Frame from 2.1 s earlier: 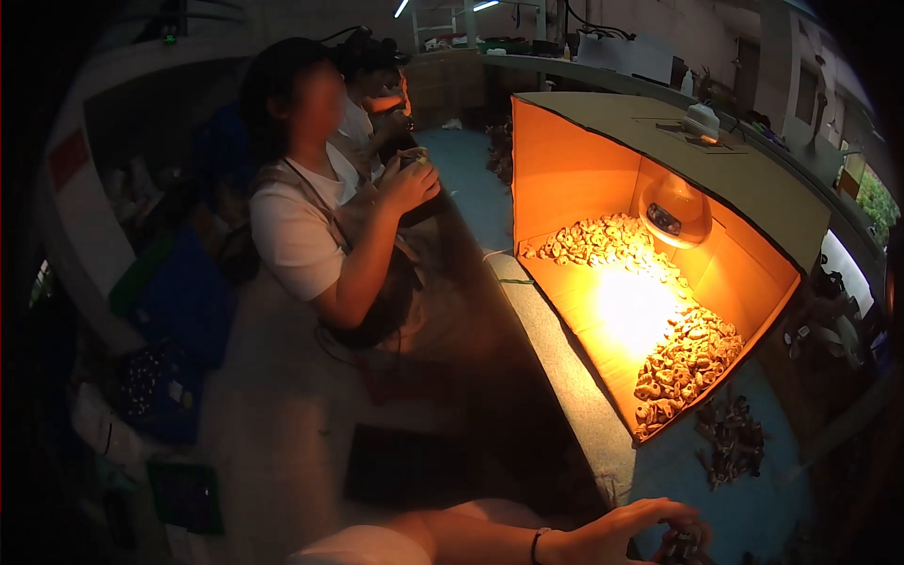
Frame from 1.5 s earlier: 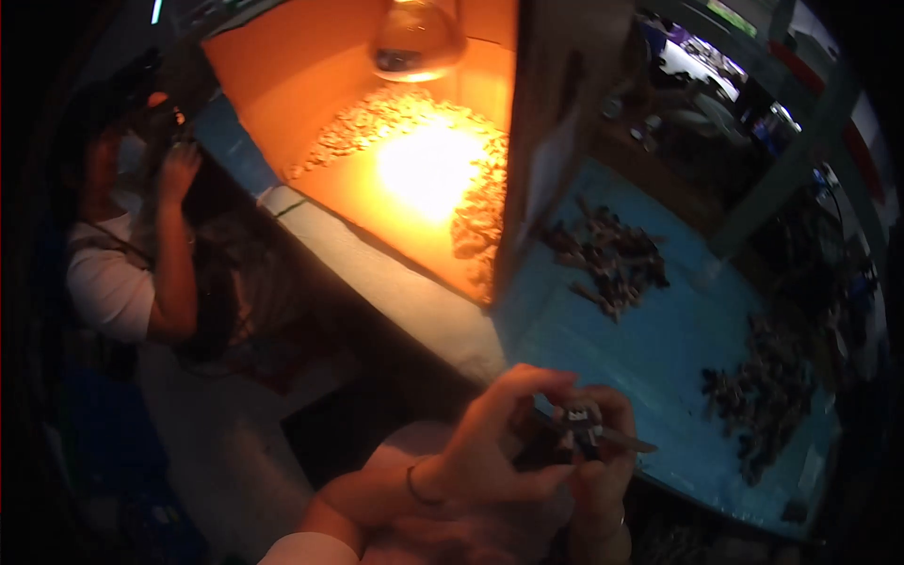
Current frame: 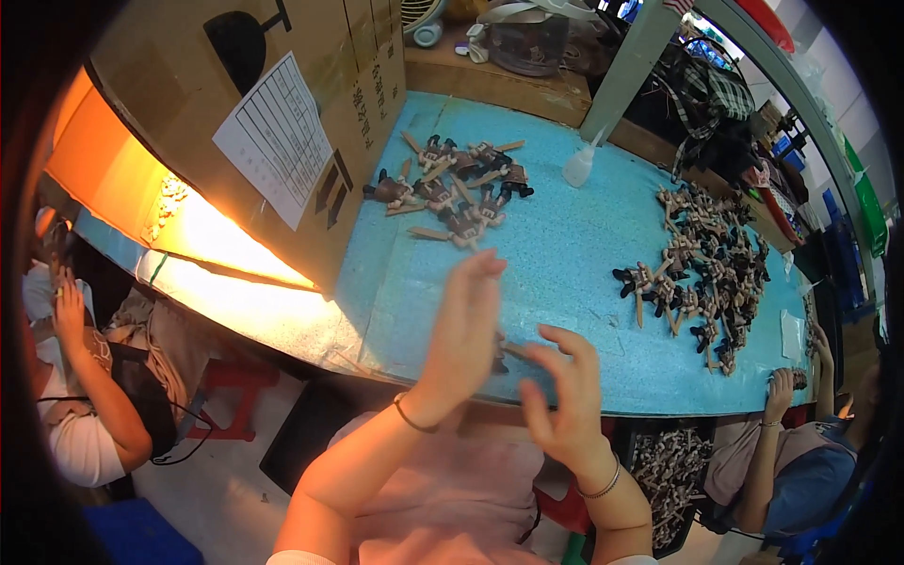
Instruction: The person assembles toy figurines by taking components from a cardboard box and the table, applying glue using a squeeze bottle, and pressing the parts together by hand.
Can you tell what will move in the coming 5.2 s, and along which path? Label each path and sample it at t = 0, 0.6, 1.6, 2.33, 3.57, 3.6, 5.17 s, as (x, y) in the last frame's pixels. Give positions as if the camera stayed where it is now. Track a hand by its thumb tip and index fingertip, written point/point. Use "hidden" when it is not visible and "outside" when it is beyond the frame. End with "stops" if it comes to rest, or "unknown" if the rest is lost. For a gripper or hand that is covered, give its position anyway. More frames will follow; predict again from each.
translucent glue squeeze bottle: (579, 165) (579, 165) (585, 320) (610, 485) (598, 500) (602, 499) (601, 482)
toy figurine with sword: (463, 226) (467, 217) (415, 294) (399, 387) (396, 394) (398, 394) (387, 399)
left hand: (489, 291)/(492, 257) (445, 236)/(459, 215) (396, 302)/(416, 269) (404, 388)/(366, 392) (399, 388)/(367, 390) (399, 387)/(367, 390) (399, 427)/(360, 388)
right hand: (526, 378)/(533, 344) (626, 274)/(632, 240) (576, 332)/(591, 311) (581, 540)/(628, 448) (564, 551)/(613, 469) (566, 550)/(615, 469) (579, 540)/(620, 446)

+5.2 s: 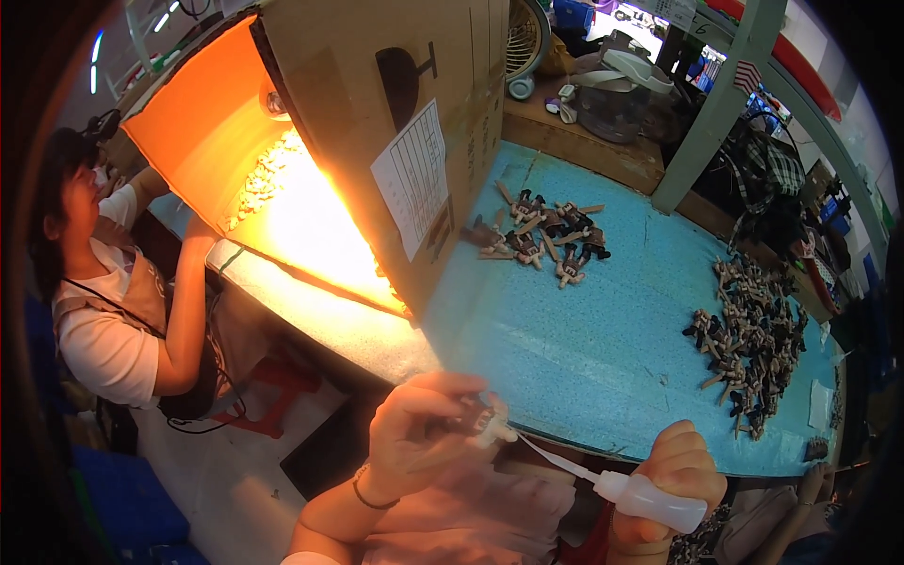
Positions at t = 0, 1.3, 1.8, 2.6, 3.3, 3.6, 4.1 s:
translucent glue squeeze bottle: (653, 501) (660, 244) hidden hidden hidden hidden hidden
toy figurine with sword: (482, 420) (419, 411) (327, 401) (328, 398) (345, 386) stops
left hand: (481, 446)/(453, 408) (429, 431)/(402, 398) (330, 412)/(323, 396) (330, 413)/(318, 393) (346, 404)/(342, 381) stops
right hand: (630, 547)/(667, 477) (651, 251)/(656, 248) (440, 338)/(432, 335) (393, 233)/(404, 224) (399, 240)/(409, 241) (396, 235)/(407, 238) (381, 223)/(382, 226)

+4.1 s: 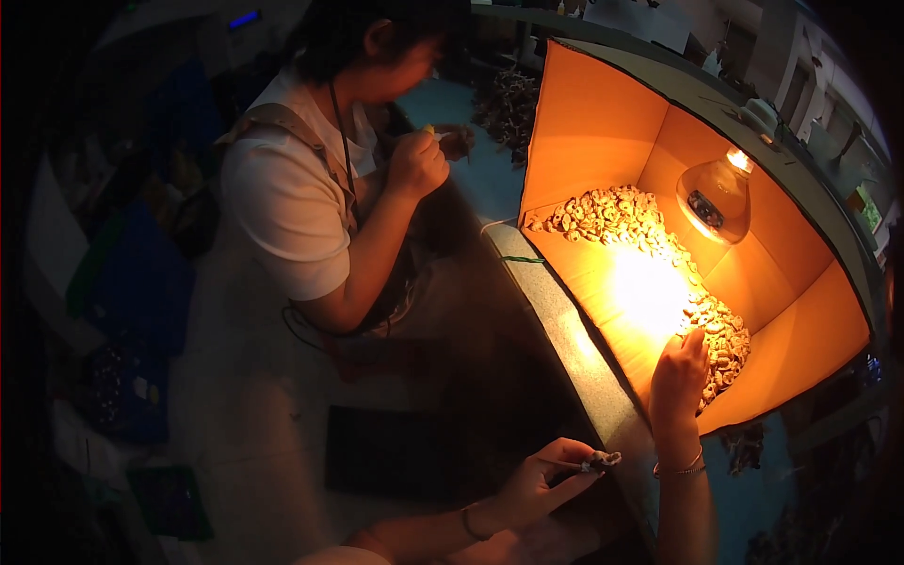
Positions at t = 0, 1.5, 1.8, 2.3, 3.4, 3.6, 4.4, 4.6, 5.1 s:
toy figurine with sword: (599, 462) (661, 555) (661, 551) (658, 539) (669, 516) (675, 522) outside outside outside
small beige plastic collar piece: (688, 335) (702, 544) (703, 543) (693, 535) (697, 512) (704, 515) (711, 554) (717, 550) (720, 551)
left hand: (591, 476)/(597, 457) (674, 559)/(688, 541) (668, 561)/(684, 545) (672, 555)/(688, 536) (677, 533)/(684, 518) (686, 538)/(691, 522) (686, 564)/(710, 542) outside/(715, 543) outside/(723, 533)
right hand: (677, 353)/(676, 355) (699, 548)/(719, 538) (700, 556)/(714, 544) (703, 554)/(725, 542) (680, 548)/(711, 521) (686, 542)/(723, 519) outside/(712, 543) outside/(715, 542) outside/(719, 542)

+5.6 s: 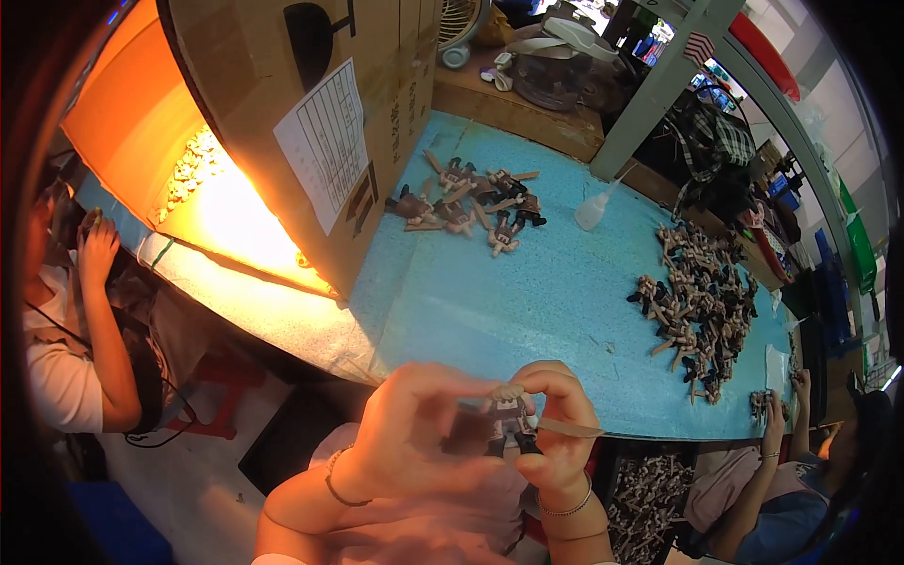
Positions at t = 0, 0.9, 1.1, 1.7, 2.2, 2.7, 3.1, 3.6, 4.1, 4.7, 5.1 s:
translucent glue squeeze bottle: (592, 210) (592, 210) (592, 210) (590, 212) (599, 333) (613, 355) (648, 422) (619, 482) (610, 484) (617, 493) (616, 493)
toy figurine with sword: (511, 420) (559, 379) (625, 294) stops
toy figurine with sword: (503, 236) (503, 236) (503, 236) (504, 311) (439, 307) (430, 338) (445, 374) (450, 393) (448, 391) (442, 391) (440, 395)
small beige plastic collar piece: (507, 397) (563, 365) (626, 293) hidden hidden hidden hidden hidden hidden hidden hidden
left hand: (493, 469)/(476, 381) (523, 416)/(538, 366) (509, 315)/(526, 289) (490, 328)/(512, 295) (419, 308)/(437, 285) (401, 345)/(436, 321) (440, 388)/(420, 371) (440, 394)/(415, 395) (440, 395)/(415, 393) (441, 397)/(411, 390) (435, 404)/(410, 395)
right hand: (499, 462)/(524, 380) (557, 403)/(586, 363) (628, 349)/(650, 336) (574, 216)/(594, 199) (587, 342)/(599, 325) (624, 372)/(617, 332) (646, 453)/(651, 392) (584, 536)/(628, 461) (585, 533)/(623, 462) (596, 539)/(630, 470) (598, 539)/(626, 472)

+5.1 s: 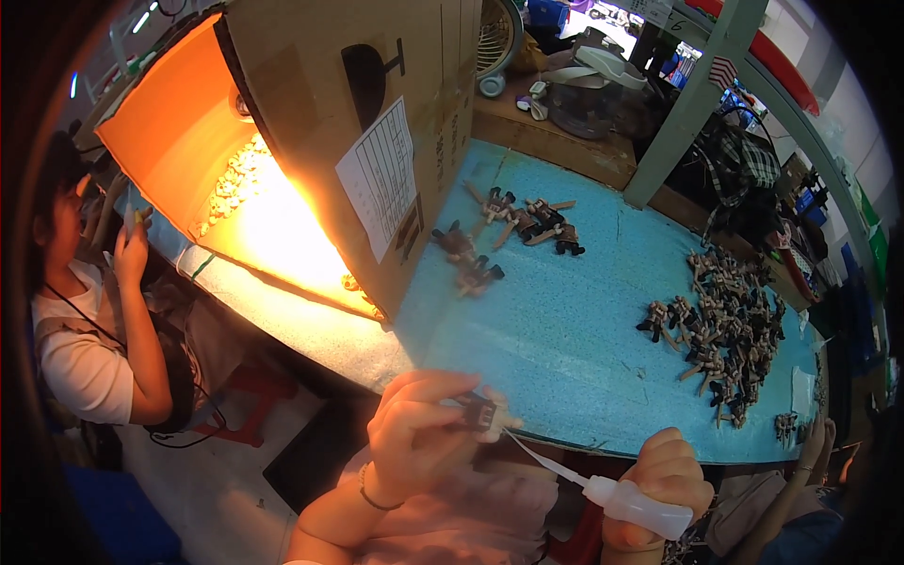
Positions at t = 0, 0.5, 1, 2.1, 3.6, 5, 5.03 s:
translucent glue squeeze bottle: (640, 507) (654, 492) (659, 488) (644, 221) hidden (623, 219) (623, 219)
toy figurine with sword: (480, 415) (475, 414) (479, 417) (389, 412) (285, 399) (398, 409) (397, 407)
small beige plastic collar piece: hidden hidden hidden hidden (315, 341) (404, 391) (404, 389)
left hand: (475, 424)/(454, 414) (484, 436)/(450, 411) (485, 442)/(452, 415) (401, 422)/(365, 406) (305, 413)/(280, 400) (408, 437)/(391, 404) (411, 436)/(390, 403)
right hand: (620, 549)/(650, 488) (645, 532)/(663, 470) (655, 527)/(672, 462) (628, 221)/(644, 220) (318, 344)/(318, 325) (439, 423)/(430, 400) (437, 423)/(427, 401)

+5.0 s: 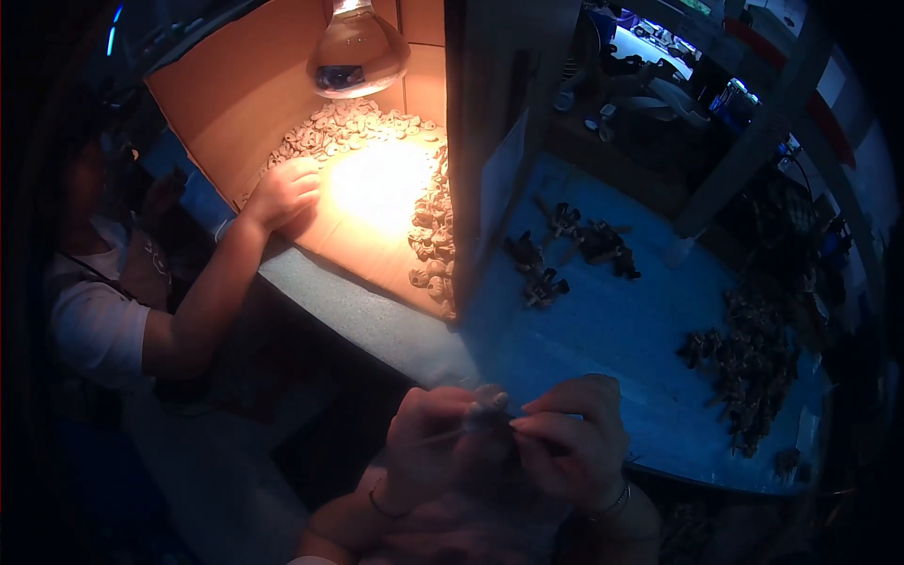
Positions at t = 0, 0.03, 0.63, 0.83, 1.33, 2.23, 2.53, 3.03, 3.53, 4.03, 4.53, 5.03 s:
toy figurine with sword: (486, 415) (485, 414) (484, 398) (484, 393) (536, 414) (529, 407) (523, 420) (528, 421) (502, 408) (553, 461) (661, 384) (683, 353)
small beige plastic collar piece: (490, 397) (489, 395) (488, 379) (488, 375) (540, 392) (519, 391) (519, 406) (536, 419) (552, 431) (566, 442) (662, 368) hidden
left hand: (485, 442)/(470, 408) (487, 441)/(470, 408) (492, 421)/(465, 408) (493, 415)/(468, 397) (544, 461)/(527, 378) (523, 452)/(497, 382) (519, 462)/(491, 408) (495, 427)/(506, 394) (475, 405)/(518, 402) (551, 492)/(555, 431) (563, 439)/(577, 377) (549, 315)/(549, 305)
right hand: (520, 430)/(525, 408) (518, 430)/(522, 409) (510, 426)/(511, 400) (495, 419)/(501, 387) (526, 458)/(546, 370) (529, 452)/(524, 377) (521, 461)/(521, 394) (553, 484)/(572, 407) (583, 446)/(586, 427) (571, 479)/(592, 464) (688, 390)/(687, 387) (690, 306)/(703, 292)

